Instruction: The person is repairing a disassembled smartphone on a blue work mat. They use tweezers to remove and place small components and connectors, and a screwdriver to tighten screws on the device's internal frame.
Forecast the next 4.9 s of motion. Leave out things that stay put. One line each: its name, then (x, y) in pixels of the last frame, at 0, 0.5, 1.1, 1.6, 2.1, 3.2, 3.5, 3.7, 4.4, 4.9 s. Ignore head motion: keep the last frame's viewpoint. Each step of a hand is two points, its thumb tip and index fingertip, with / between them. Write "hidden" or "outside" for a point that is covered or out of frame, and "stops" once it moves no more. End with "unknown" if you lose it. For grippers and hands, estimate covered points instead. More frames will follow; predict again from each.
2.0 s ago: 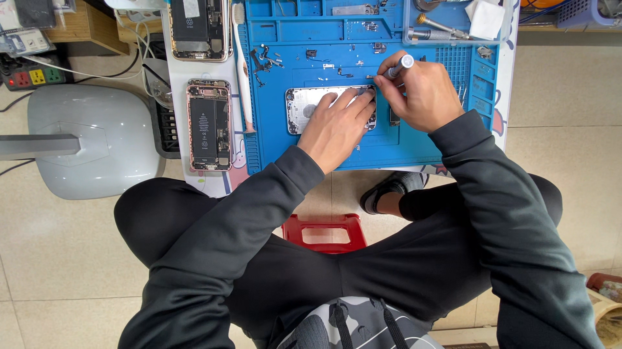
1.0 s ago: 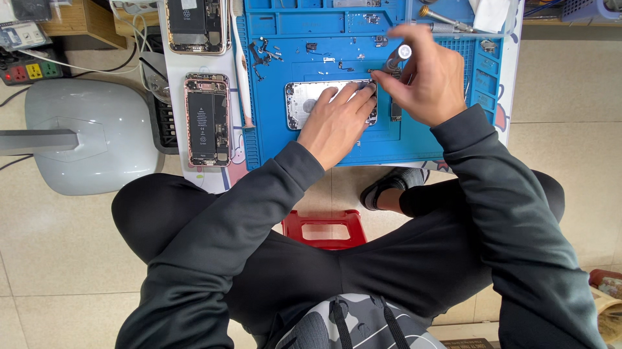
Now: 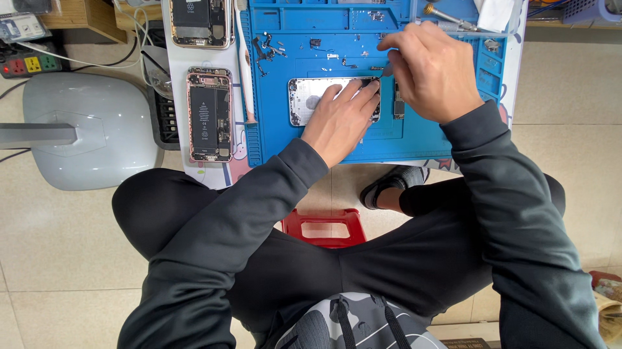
silver precision screwdriver: (390, 66) (390, 67) (390, 67) (482, 0) (473, 3) (467, 11) stops
curved metal tweezers: (478, 87) (478, 87) (478, 87) (478, 87) (478, 87) (477, 122) (497, 126) (517, 143) (524, 142) (508, 128)
right hand: (396, 47)/(387, 46) (390, 54)/(388, 41) (392, 50)/(390, 42) outside (487, 4)/outside (458, 98)/(468, 86) (478, 100)/(461, 96) (482, 111)/(469, 94) (440, 96)/(443, 97) (439, 94)/(439, 95)

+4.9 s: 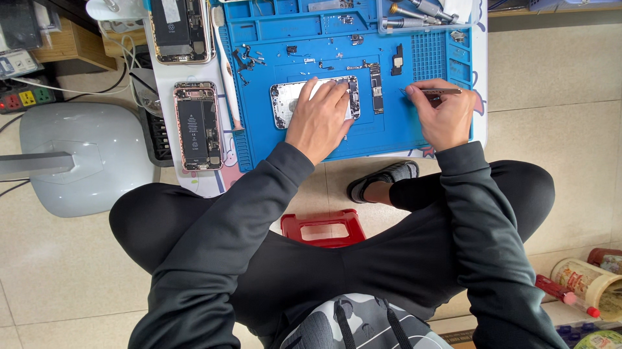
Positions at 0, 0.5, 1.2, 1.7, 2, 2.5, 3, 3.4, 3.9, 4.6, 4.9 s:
curved metal tweezers: (433, 91) (421, 104) (413, 82) (416, 76) (414, 80) (404, 94) (399, 98) (399, 74) (382, 75) (377, 76) (376, 75)
tiny metal phone component: hidden (376, 110) (366, 100) (353, 78) (355, 81) (353, 84) (353, 87) (351, 83) stops
left hand: (353, 119)/(346, 97) (361, 116)/(365, 103) (344, 94)/(346, 93) (344, 84)/(345, 78) (347, 87)/(349, 78) (347, 90)/(351, 82) (350, 91)/(355, 82) (350, 95)/(350, 78) (358, 123)/(345, 90) stops
right hand: (412, 85)/(412, 86) (384, 103)/(383, 103) (378, 89)/(375, 91) (370, 83)/(378, 76) (370, 85)/(372, 84) (369, 92)/(365, 95) (366, 94)/(362, 99) (368, 82)/(369, 77) (363, 77)/(363, 77) stops

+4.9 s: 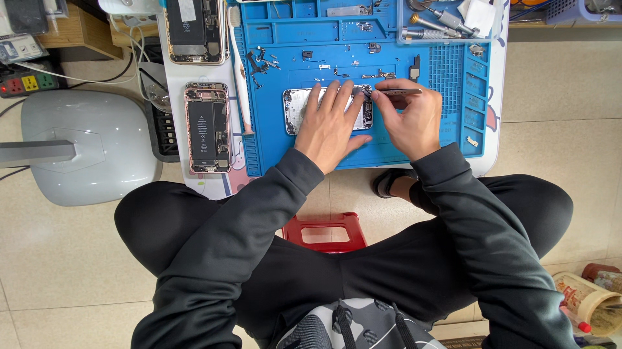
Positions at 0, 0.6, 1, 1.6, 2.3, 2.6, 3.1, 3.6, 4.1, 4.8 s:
silver precision screwdriver: (450, 19) (450, 19) (450, 19) (450, 19) (450, 19) (450, 19) (456, 20) (453, 17) (451, 55) (406, 60)
curved metal tweezers: (397, 92) (397, 92) (398, 92) (460, 62) (470, 85) (460, 93) (450, 94) stops
left hand: (372, 138)/(360, 98) (372, 138)/(361, 97) (372, 138)/(362, 98) (368, 138)/(363, 92) (368, 123)/(363, 93) (370, 123)/(362, 95) (376, 132)/(362, 93) stops
right hand: (376, 91)/(376, 88) (376, 90)/(376, 88) (376, 90)/(376, 88) (453, 66)/(445, 56) (465, 91)/(466, 84) (458, 98)/(458, 94) (458, 16)/(462, 8) (457, 17)/(466, 11) (422, 58)/(429, 49) (386, 66)/(385, 73)

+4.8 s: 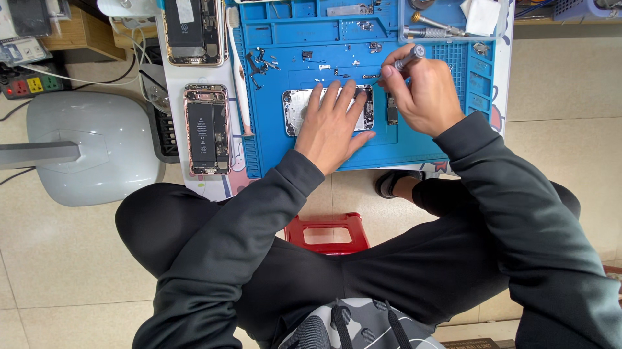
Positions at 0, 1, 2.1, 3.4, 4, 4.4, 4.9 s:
silver precision screwdriver: (406, 59) (389, 68) (382, 72) (371, 79) hidden hidden hidden
right hand: (386, 66)/(386, 73) (371, 76)/(374, 81) (365, 75)/(373, 79) (379, 68)/(374, 61) (370, 64)/(365, 51) (380, 64)/(368, 58) (370, 65)/(366, 54)

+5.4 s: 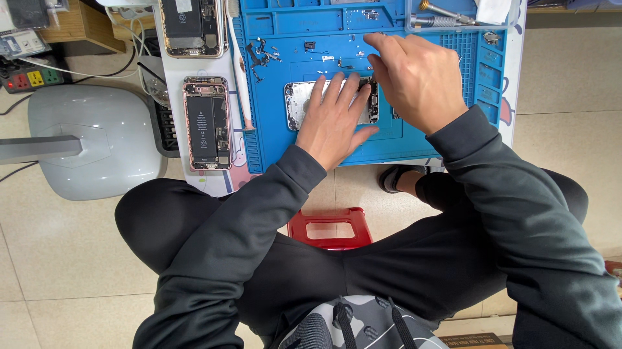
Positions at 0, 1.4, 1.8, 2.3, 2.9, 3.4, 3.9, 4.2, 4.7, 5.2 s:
silver precision screwdriver: hidden outside (461, 3) (471, 11) (471, 11) hidden hidden hidden hidden hidden
left hand: (379, 127)/(365, 85) (379, 124)/(366, 88) (374, 130)/(371, 105) (373, 137)/(369, 109) (366, 133)/(359, 118) (369, 137)/(367, 118) (364, 141)/(370, 118) (363, 140)/(369, 116) (363, 138)/(368, 118) (363, 131)/(368, 109)
right hand: (374, 55)/(371, 40) outside (476, 3)/(484, 4) (465, 16)/(482, 12) (452, 83)/(455, 88) (379, 118)/(383, 115) (384, 115)/(381, 116) (380, 104)/(384, 116) (385, 106)/(385, 112) (455, 88)/(469, 91)

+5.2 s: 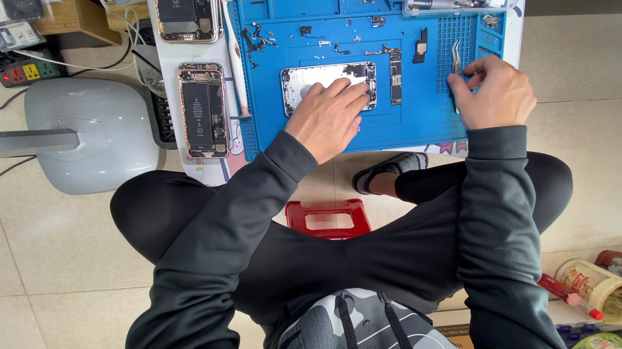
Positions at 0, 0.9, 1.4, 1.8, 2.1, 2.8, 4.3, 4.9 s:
curved metal tweezers: (457, 70) (443, 100) (405, 113) (382, 111) (366, 99) (429, 95) (388, 112) (423, 115)
left hand: (361, 118)/(366, 95) (356, 116)/(367, 94) (363, 113)/(368, 99) (367, 114)/(368, 97) (367, 115)/(363, 102) (363, 117)/(366, 99) (358, 114)/(364, 93) (348, 107)/(366, 88)
right hand: (454, 74)/(468, 77) (427, 93)/(426, 91) (396, 91)/(382, 92) (376, 98)/(376, 100) (365, 103)/(365, 102) (433, 94)/(408, 76) (380, 98)/(376, 96) (406, 102)/(394, 98)

